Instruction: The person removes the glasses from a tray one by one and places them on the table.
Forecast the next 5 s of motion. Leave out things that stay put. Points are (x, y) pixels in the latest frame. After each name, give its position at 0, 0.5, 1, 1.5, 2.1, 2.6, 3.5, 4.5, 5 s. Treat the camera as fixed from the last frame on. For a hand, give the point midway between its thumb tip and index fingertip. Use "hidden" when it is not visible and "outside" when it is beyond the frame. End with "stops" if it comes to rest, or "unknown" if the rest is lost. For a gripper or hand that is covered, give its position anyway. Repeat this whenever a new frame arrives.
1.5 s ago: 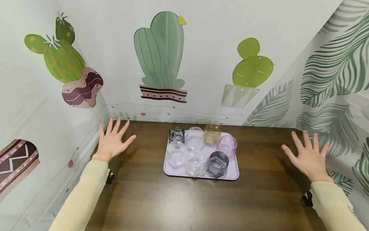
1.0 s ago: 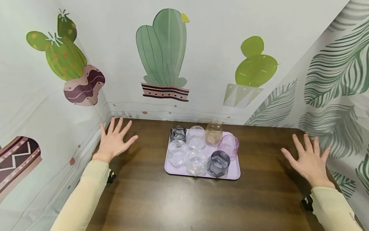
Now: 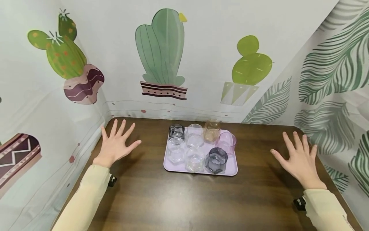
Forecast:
pink glass: (226, 142) (226, 142) (226, 142) (226, 142) (226, 142) (226, 142) (230, 142) (257, 135) (273, 133)
left hand: (136, 134) (144, 140) (153, 145) (160, 149) (166, 156) stops
right hand: (281, 143) (269, 143) (258, 144) (244, 143) (234, 142) (230, 143) (233, 141) (262, 132) (280, 129)

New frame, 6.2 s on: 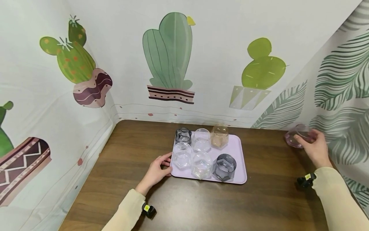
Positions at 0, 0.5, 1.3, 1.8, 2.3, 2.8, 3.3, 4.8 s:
right hand: (307, 133) (306, 133) (311, 139) (302, 143) (284, 148) (264, 154) (246, 161) (227, 166)

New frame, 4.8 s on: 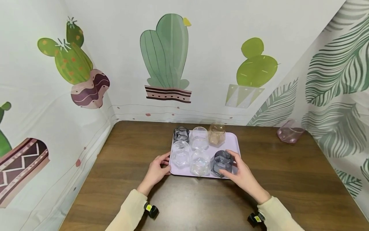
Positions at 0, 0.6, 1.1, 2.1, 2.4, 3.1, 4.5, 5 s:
large dark gray glass: (222, 163) (225, 163) (233, 159) (255, 149) (259, 146) (267, 140) (274, 132) (273, 131)
right hand: (225, 162) (228, 162) (237, 158) (260, 147) (264, 144) (271, 138) (279, 129) (279, 128)

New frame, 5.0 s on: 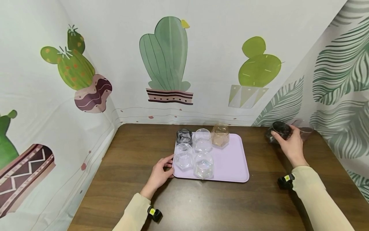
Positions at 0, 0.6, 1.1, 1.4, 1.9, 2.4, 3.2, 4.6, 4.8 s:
right hand: (285, 129) (285, 129) (287, 133) (286, 137) (282, 143) (270, 149) (244, 155) (205, 163) (205, 162)

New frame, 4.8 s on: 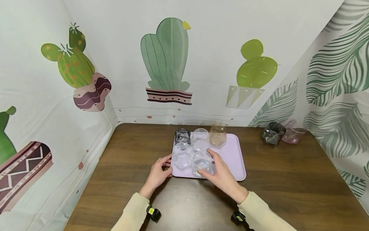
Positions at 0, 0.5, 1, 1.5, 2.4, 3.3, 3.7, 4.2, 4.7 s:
iridescent clear glass: (202, 164) (202, 164) (207, 164) (216, 162) (239, 153) (254, 143) (255, 140) (254, 137) (252, 135)
right hand: (204, 161) (204, 161) (208, 160) (218, 159) (243, 150) (259, 141) (261, 137) (259, 134) (258, 131)

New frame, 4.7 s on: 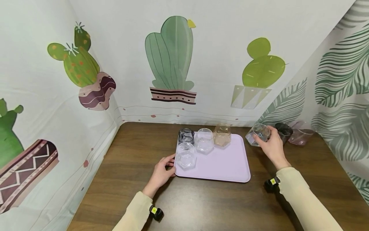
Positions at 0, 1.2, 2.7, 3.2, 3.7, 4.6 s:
right hand: (264, 131) (265, 130) (240, 144) (231, 138) (227, 133) (225, 133)

